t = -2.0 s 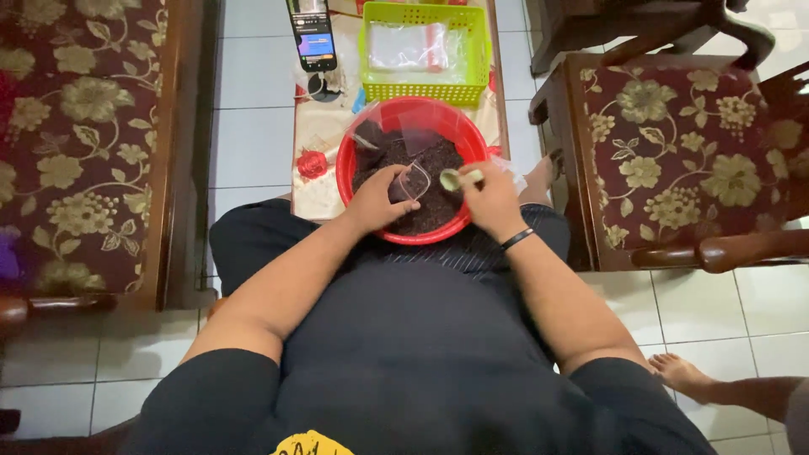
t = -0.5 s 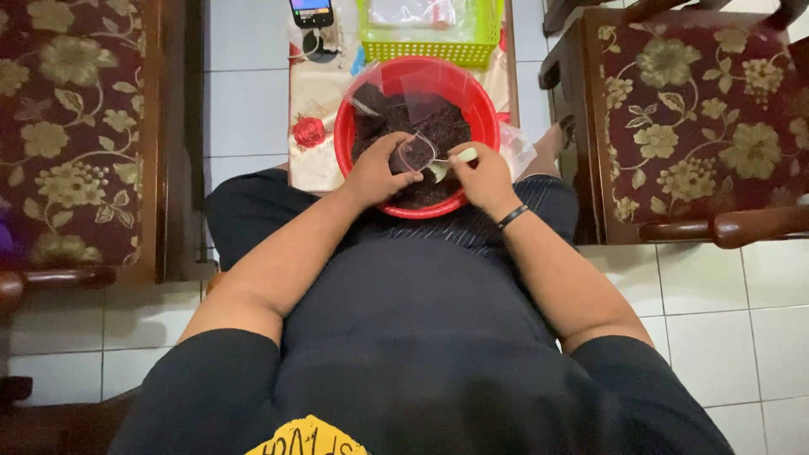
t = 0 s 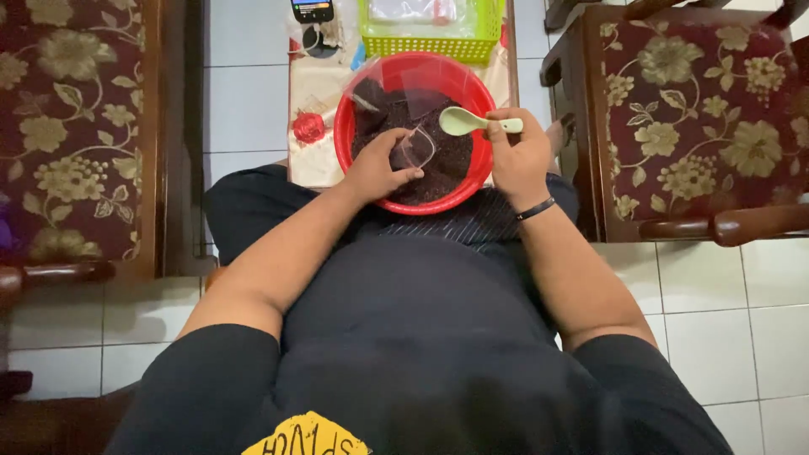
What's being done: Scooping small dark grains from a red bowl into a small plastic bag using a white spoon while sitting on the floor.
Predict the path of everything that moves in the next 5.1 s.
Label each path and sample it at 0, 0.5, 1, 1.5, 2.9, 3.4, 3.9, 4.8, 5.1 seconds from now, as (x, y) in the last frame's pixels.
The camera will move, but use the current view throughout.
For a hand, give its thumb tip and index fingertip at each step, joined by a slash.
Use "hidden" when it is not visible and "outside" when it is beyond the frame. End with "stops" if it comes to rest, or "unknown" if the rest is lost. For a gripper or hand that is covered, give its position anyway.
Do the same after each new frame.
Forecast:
white spoon: (478, 123) (448, 160) (478, 123) (448, 161) (480, 127) (451, 166) (477, 128) (432, 182) (423, 197)
small clear plastic bag: (412, 150) (414, 151) (413, 150) (413, 152) (412, 150) (412, 149) (406, 145) (399, 119) (424, 125)
left hand: (421, 175)/(410, 132) (422, 175)/(413, 133) (422, 177)/(411, 133) (422, 176)/(413, 133) (420, 176)/(412, 134) (421, 173)/(412, 130) (415, 163)/(411, 134) (407, 128)/(399, 111) (439, 138)/(421, 106)
right hand: (492, 119)/(492, 115) (443, 163)/(445, 154) (495, 119)/(495, 114) (444, 164)/(443, 155) (502, 120)/(500, 117) (447, 170)/(444, 162) (497, 119)/(495, 117) (429, 188)/(427, 153) (410, 153)/(417, 116)

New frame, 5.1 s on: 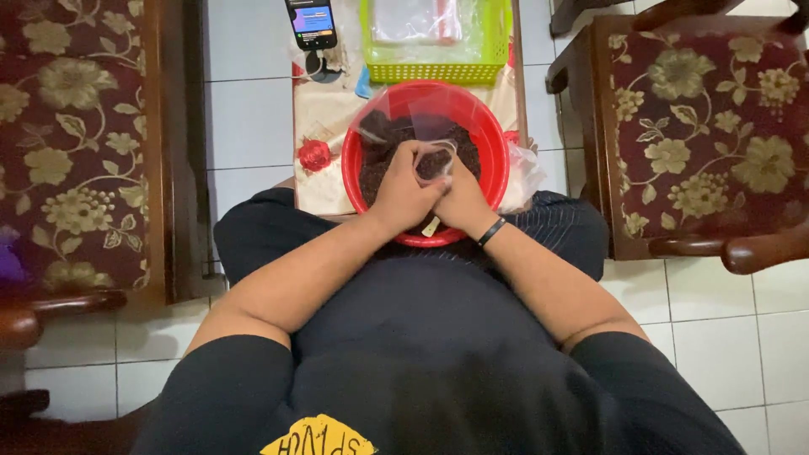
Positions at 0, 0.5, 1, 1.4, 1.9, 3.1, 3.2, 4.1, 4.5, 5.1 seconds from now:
small clear plastic bag: (434, 163) (436, 179) (443, 191) (441, 191) (443, 195) (437, 185) (437, 192) (425, 176) (418, 176) (371, 155)
left hand: (449, 178)/(430, 146) (429, 174)/(430, 166) (441, 168)/(433, 176) (457, 201)/(438, 183) (459, 199)/(457, 174) (414, 193)/(415, 180) (438, 202)/(430, 182) (427, 196)/(420, 163) (425, 196)/(413, 164) (374, 164)/(357, 149)
right hand: (420, 190)/(426, 152) (425, 203)/(425, 156) (419, 216)/(430, 158) (425, 216)/(429, 166) (424, 215)/(435, 165) (429, 217)/(432, 178) (428, 221)/(432, 181) (428, 209)/(433, 182) (423, 208)/(433, 161) (436, 198)/(435, 173)

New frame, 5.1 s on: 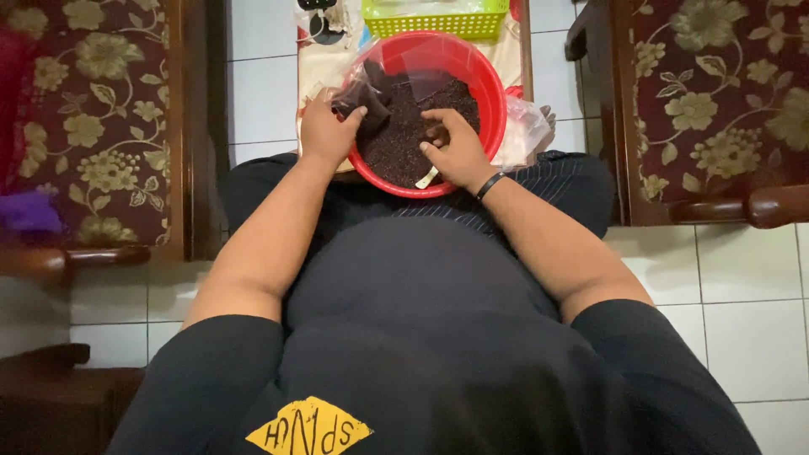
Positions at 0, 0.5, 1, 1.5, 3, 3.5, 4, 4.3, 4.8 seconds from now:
small clear plastic bag: (461, 66) (461, 66) (454, 59) (460, 63) (432, 138) (434, 143) (434, 150) (432, 148) (413, 141)
left hand: (362, 109)/(347, 95) (348, 117)/(326, 93) (359, 126)/(363, 114) (419, 137)/(417, 86) (445, 169)/(431, 87) (440, 173)/(438, 100) (453, 197)/(443, 101) (448, 186)/(439, 105) (427, 163)/(413, 108)
right hand: (424, 143)/(424, 117) (462, 94)/(466, 73) (466, 64)/(469, 56) (456, 81)/(473, 48) (442, 132)/(441, 96) (443, 129)/(449, 103) (449, 128)/(434, 125) (448, 126)/(433, 120) (431, 179)/(429, 171)

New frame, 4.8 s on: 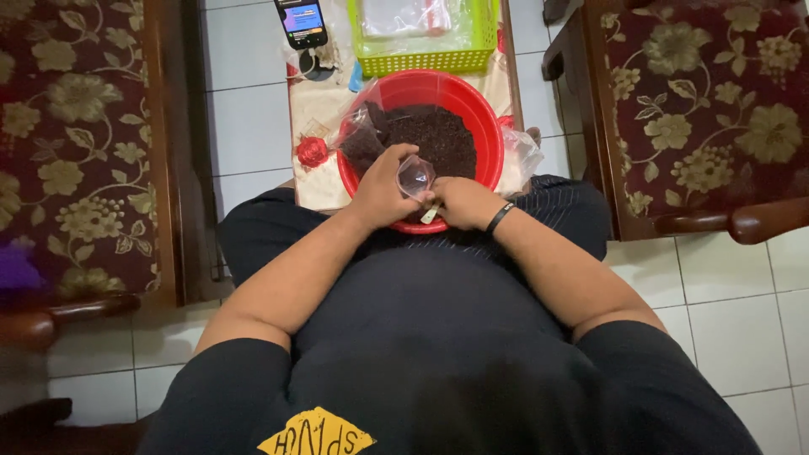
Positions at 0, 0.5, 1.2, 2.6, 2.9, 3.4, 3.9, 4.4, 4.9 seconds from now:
white spoon: (432, 211) (433, 209) (435, 184) (462, 159) (474, 144) (460, 171) (474, 149) (466, 173) (473, 153)
right hand: (434, 212)/(430, 204) (442, 205)/(439, 203) (446, 184)/(439, 175) (467, 155)/(463, 148) (485, 144)/(481, 136) (460, 181)/(455, 177) (483, 145)/(479, 137) (463, 177)/(454, 169) (483, 146)/(479, 141)

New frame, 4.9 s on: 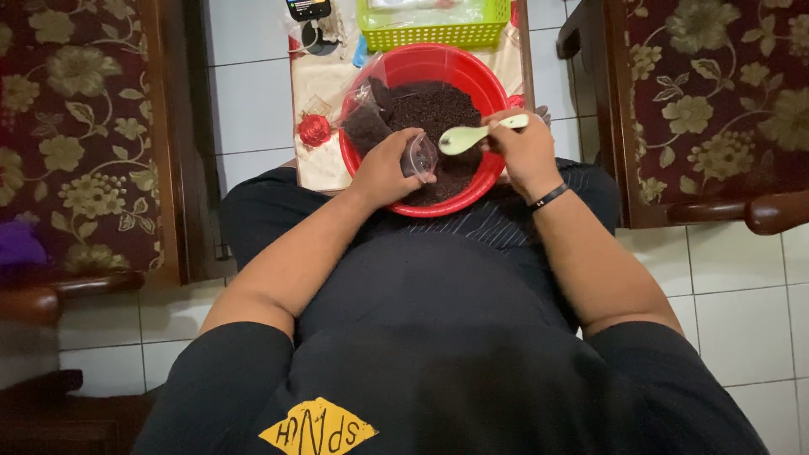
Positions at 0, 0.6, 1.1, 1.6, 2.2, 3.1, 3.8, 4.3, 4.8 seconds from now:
white spoon: (479, 133) (460, 166) (487, 125) (463, 161) (476, 132) (480, 130) (455, 157) (477, 126) (455, 159)
right hand: (490, 126)/(485, 120) (458, 169)/(452, 166) (499, 119)/(495, 111) (458, 164)/(453, 157) (481, 129)/(478, 116) (489, 123)/(486, 113) (458, 162)/(455, 151) (485, 125)/(482, 114) (450, 165)/(446, 158)

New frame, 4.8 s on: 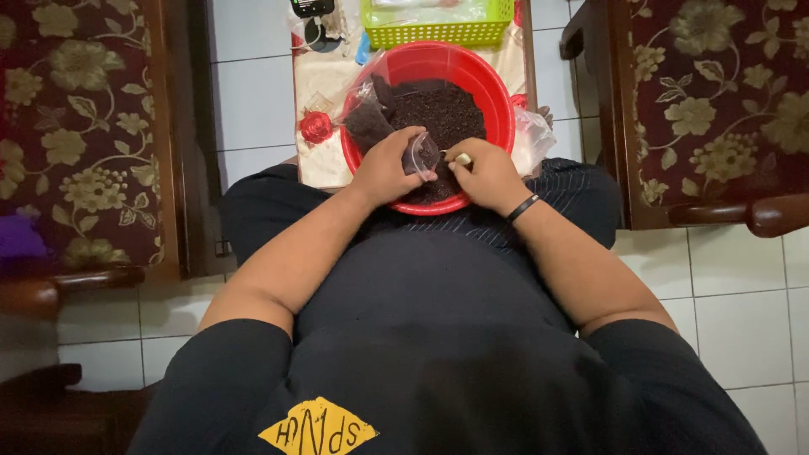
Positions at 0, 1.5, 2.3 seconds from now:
white spoon: (456, 158) (477, 131) (476, 137)
right hand: (451, 164)/(447, 157) (488, 125)/(485, 112) (485, 128)/(482, 118)

